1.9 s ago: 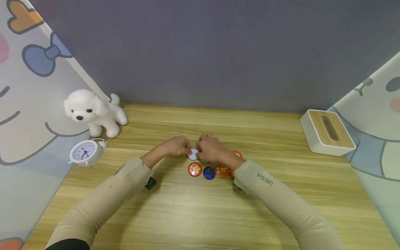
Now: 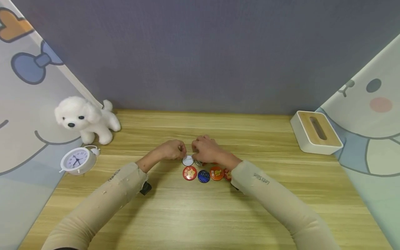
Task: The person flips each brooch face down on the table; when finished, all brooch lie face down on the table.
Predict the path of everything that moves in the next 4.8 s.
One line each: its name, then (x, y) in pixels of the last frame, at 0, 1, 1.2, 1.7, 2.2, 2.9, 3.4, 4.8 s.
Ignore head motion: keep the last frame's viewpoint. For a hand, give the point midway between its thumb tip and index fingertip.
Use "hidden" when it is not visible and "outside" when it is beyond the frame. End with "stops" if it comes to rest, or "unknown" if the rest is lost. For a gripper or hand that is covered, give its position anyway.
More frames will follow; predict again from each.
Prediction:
red and white striped brooch: (200, 162) (200, 162) (200, 162) (201, 159) (201, 159) (201, 159) (201, 157) (201, 149)
left hand: (183, 158) (193, 161) (194, 162) (195, 162) (194, 162) (195, 161) (193, 159) (195, 154)
right hand: (191, 156) (202, 161) (202, 162) (202, 163) (203, 162) (203, 162) (203, 160) (202, 153)

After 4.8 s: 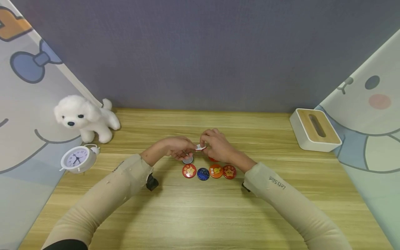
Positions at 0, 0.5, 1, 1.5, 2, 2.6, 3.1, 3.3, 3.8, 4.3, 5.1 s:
red and white striped brooch: (200, 147) (198, 147) (199, 149) (199, 153) (199, 155) (200, 156) stops
left hand: (195, 152) (193, 149) (194, 149) (193, 153) (193, 154) (194, 154) (194, 155) (193, 155) (194, 155) (200, 152) (209, 156)
right hand: (201, 151) (201, 150) (202, 149) (204, 152) (204, 155) (205, 156) (205, 156) (205, 156) (207, 154) (214, 151) (216, 156)

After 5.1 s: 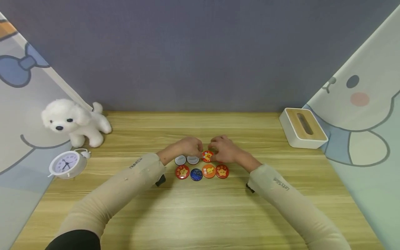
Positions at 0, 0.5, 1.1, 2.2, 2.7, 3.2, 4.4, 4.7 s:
red brooch with yellow figure: (208, 156) (208, 156) (208, 157) (208, 156) (208, 156) (207, 152) (209, 147) (208, 147)
right hand: (209, 156) (210, 157) (209, 158) (211, 158) (212, 158) (213, 150) stops

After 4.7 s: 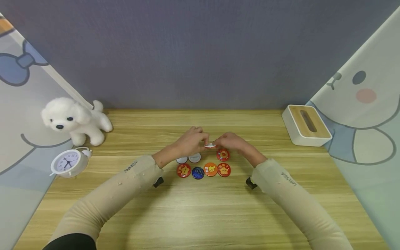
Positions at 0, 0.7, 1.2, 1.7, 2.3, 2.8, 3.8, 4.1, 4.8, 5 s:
red brooch with yellow figure: (210, 145) (211, 147) (209, 149) (209, 151) (208, 151) (207, 153) stops
left hand: (205, 150) (206, 148) (206, 147) (206, 150) (204, 150) (204, 150) (204, 152) (204, 150) (214, 152) (216, 154)
right hand: (214, 147) (215, 148) (214, 149) (213, 151) (211, 150) (212, 151) (214, 150) (219, 149) (228, 155) (229, 157)

